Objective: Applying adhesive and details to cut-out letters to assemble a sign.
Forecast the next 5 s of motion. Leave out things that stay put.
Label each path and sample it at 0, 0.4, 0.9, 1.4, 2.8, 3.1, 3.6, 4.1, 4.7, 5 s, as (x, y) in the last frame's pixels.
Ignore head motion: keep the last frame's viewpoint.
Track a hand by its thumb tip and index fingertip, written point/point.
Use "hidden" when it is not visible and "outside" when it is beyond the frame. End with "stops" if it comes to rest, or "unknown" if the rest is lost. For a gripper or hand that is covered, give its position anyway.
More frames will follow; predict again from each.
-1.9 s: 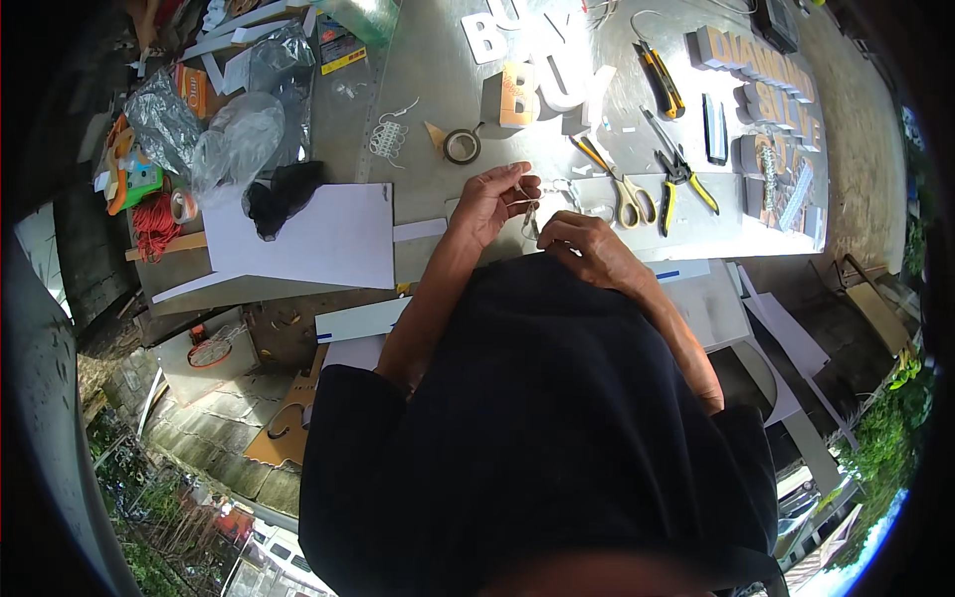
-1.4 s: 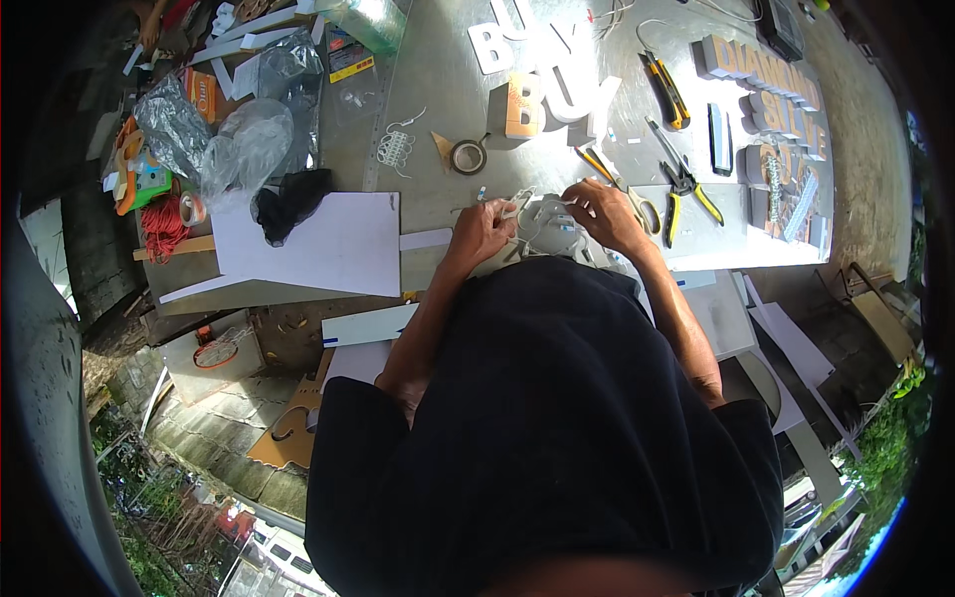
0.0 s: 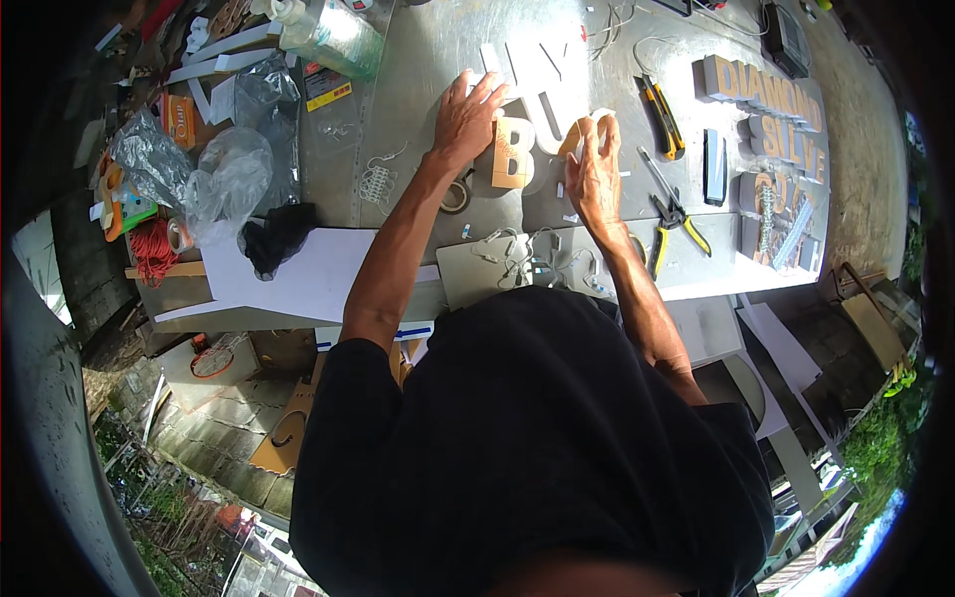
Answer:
white LED module string: (537, 260) (537, 260) (537, 260) (537, 260) (537, 260) (537, 260) (537, 260) (533, 257) (559, 265) (559, 274)
flat white letter B: (477, 90) (483, 98) (477, 112) (478, 113) (458, 188) (454, 242) (457, 252) (463, 253) stops
brown-faced 3D letter B: (512, 154) (512, 154) (512, 154) (511, 171) (513, 170) (513, 167) (508, 174) stops
brown-faced 3D letter Y: (582, 131) (601, 112) stops
left hand: (495, 110)/(506, 86) (498, 117)/(505, 91) (476, 126)/(460, 95) (478, 131)/(446, 114) (454, 203)/(448, 195) (447, 253)/(444, 247) (456, 263)/(446, 261) (467, 265)/(450, 269) stops
right hand: (573, 158)/(585, 119) (607, 137)/(610, 102) (555, 154)/(547, 125) (527, 172)/(535, 138) (502, 194)/(516, 144) (515, 187)/(521, 136) (590, 221)/(586, 209) (558, 223)/(566, 213) (587, 197)/(574, 195) (607, 191)/(593, 169)

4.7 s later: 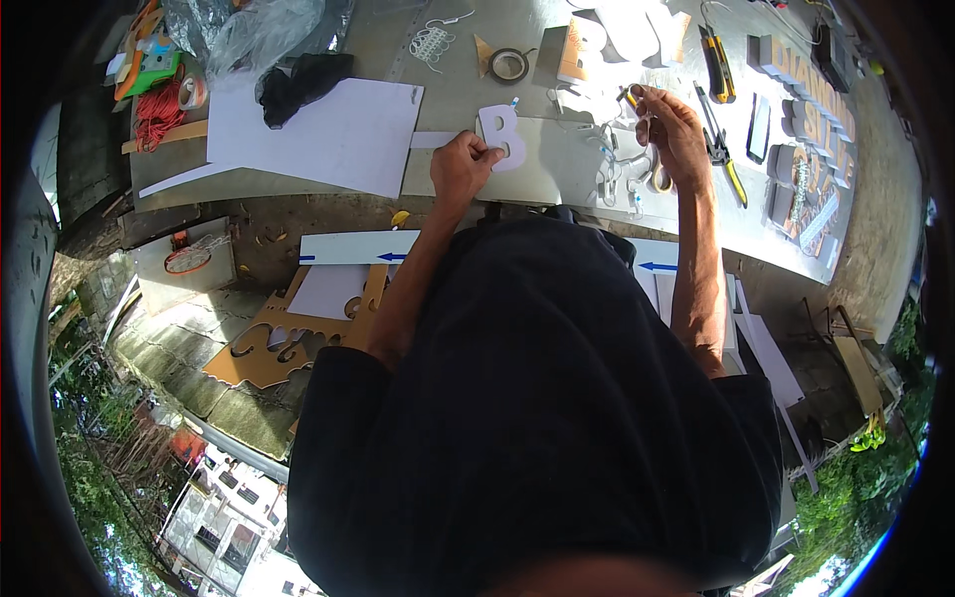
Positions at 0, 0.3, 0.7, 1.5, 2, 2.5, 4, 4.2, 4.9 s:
white LED module string: (615, 146) (618, 146) (608, 142) (605, 148) (575, 141) (531, 130) (586, 139) (587, 134) (581, 130)
left hand: (501, 153)/(483, 152) (503, 154)/(485, 153) (495, 154)/(486, 151) (537, 117)/(548, 126) (489, 67)/(506, 67) (502, 88)/(519, 101) (566, 146)/(567, 130) (567, 149)/(571, 133) (575, 137)/(571, 117)
right hand: (649, 96)/(635, 94) (675, 85)/(661, 69) (641, 93)/(630, 75) (604, 134)/(584, 111) (624, 125)/(616, 115) (539, 135)/(540, 128) (606, 115)/(592, 113) (601, 115)/(590, 117) (588, 131)/(590, 102)

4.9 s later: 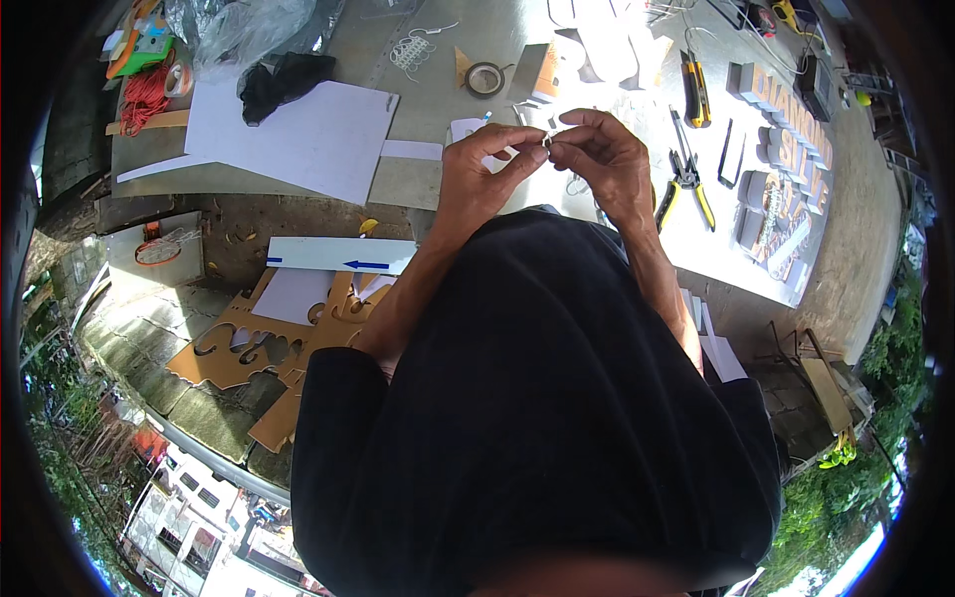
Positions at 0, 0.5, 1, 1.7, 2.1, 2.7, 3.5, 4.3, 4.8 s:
left hand: (542, 153)/(540, 133) (533, 154)/(531, 147) (533, 155)/(529, 148) (542, 194)/(539, 183) (538, 194)/(534, 183) (532, 175)/(529, 163) (512, 158)/(515, 159) (546, 171)/(547, 164) (541, 168)/(542, 164)
right hand: (556, 149)/(560, 120) (548, 158)/(547, 135) (548, 155)/(544, 145) (549, 183)/(549, 178) (544, 182)/(542, 179) (543, 167)/(543, 168) (549, 171)/(547, 172) (570, 154)/(568, 158) (566, 170)/(561, 152)

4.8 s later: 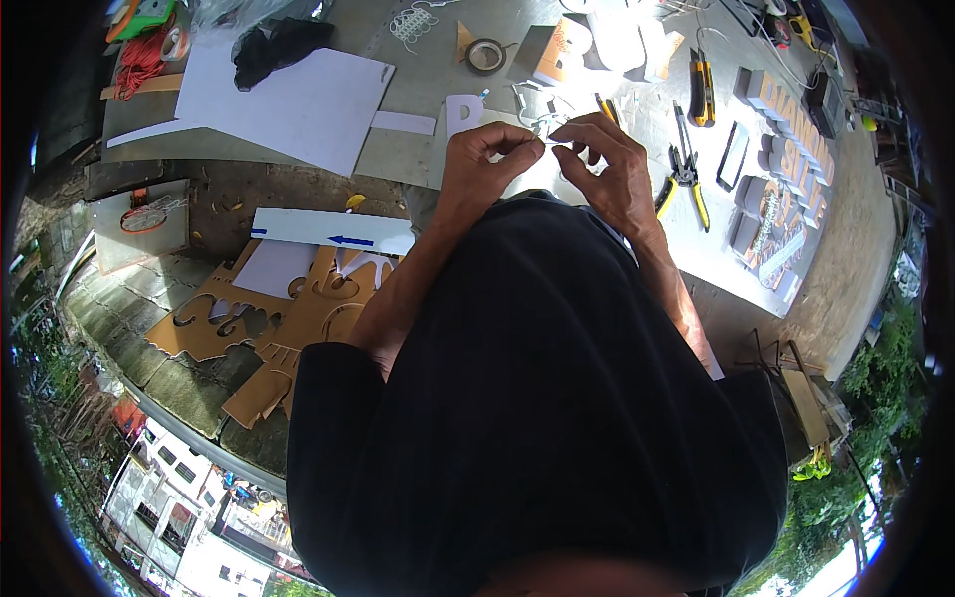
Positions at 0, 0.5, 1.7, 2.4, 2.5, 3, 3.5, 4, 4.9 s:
white LED module string: (543, 122) (543, 121) (568, 144) (534, 121) (534, 120) (537, 121) (560, 143) (549, 130) (555, 141)
left hand: (536, 149)/(538, 145) (541, 150)/(544, 145) (516, 135)/(515, 138) (539, 167)/(541, 161) (541, 161)/(544, 155) (537, 167)/(539, 165) (491, 122)/(506, 119) (446, 103)/(454, 99) (459, 90)/(460, 82)
right hand: (562, 153)/(558, 134) (563, 153)/(563, 145) (676, 120)/(680, 125) (559, 157)/(553, 147) (560, 156)/(555, 145) (564, 169)/(554, 161) (640, 120)/(641, 100) (481, 156)/(477, 137) (471, 150)/(471, 122)

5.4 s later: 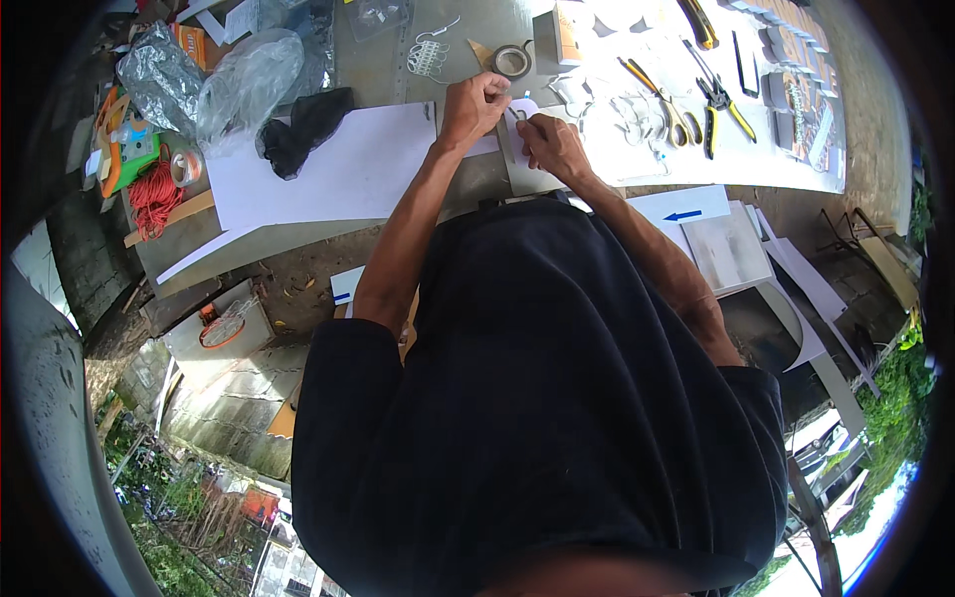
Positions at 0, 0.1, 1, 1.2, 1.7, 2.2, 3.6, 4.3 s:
left hand: (511, 96)/(506, 84) (513, 100)/(510, 85) (519, 113)/(518, 88) (518, 112)/(518, 89) (519, 112)/(519, 91) (520, 112)/(520, 91) (521, 112)/(521, 105) (522, 114)/(521, 107)
right hand: (520, 124)/(524, 139) (520, 125)/(523, 143) (538, 153)/(537, 156) (541, 168)/(542, 159) (534, 165)/(540, 165) (532, 164)/(536, 157) (550, 158)/(523, 147) (525, 153)/(531, 150)

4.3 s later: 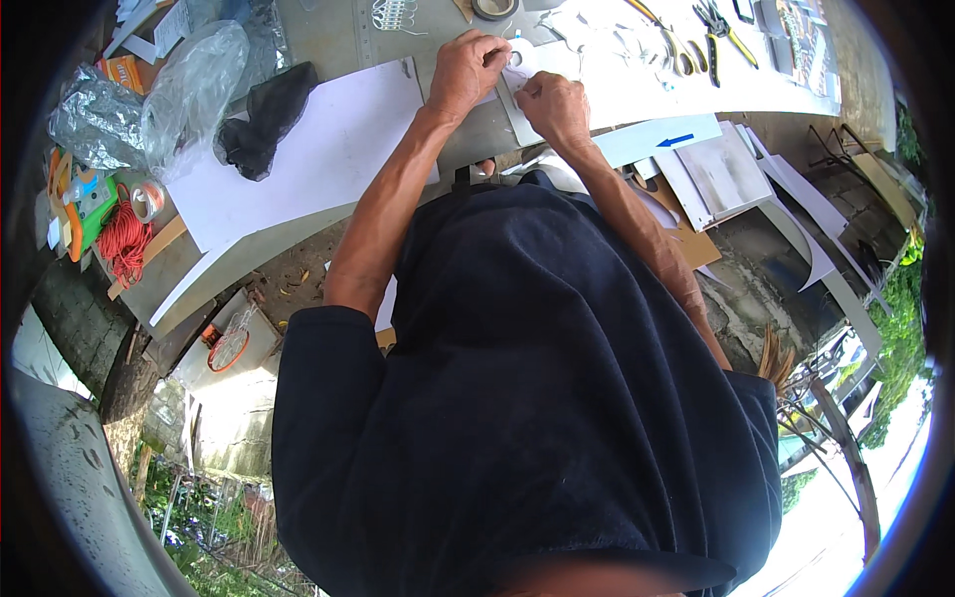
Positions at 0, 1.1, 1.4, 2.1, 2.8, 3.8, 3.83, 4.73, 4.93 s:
left hand: (511, 55)/(509, 49) (505, 69)/(505, 60) (505, 72)/(504, 63) (501, 75)/(507, 63) (506, 81)/(512, 61) stops
right hand: (519, 97)/(525, 93) (515, 98)/(522, 98) (514, 98)/(523, 98) (510, 95)/(518, 95) (523, 91)/(525, 88) (545, 101)/(544, 104) (544, 100)/(543, 103) (536, 93)/(558, 69) (538, 95)/(554, 60)

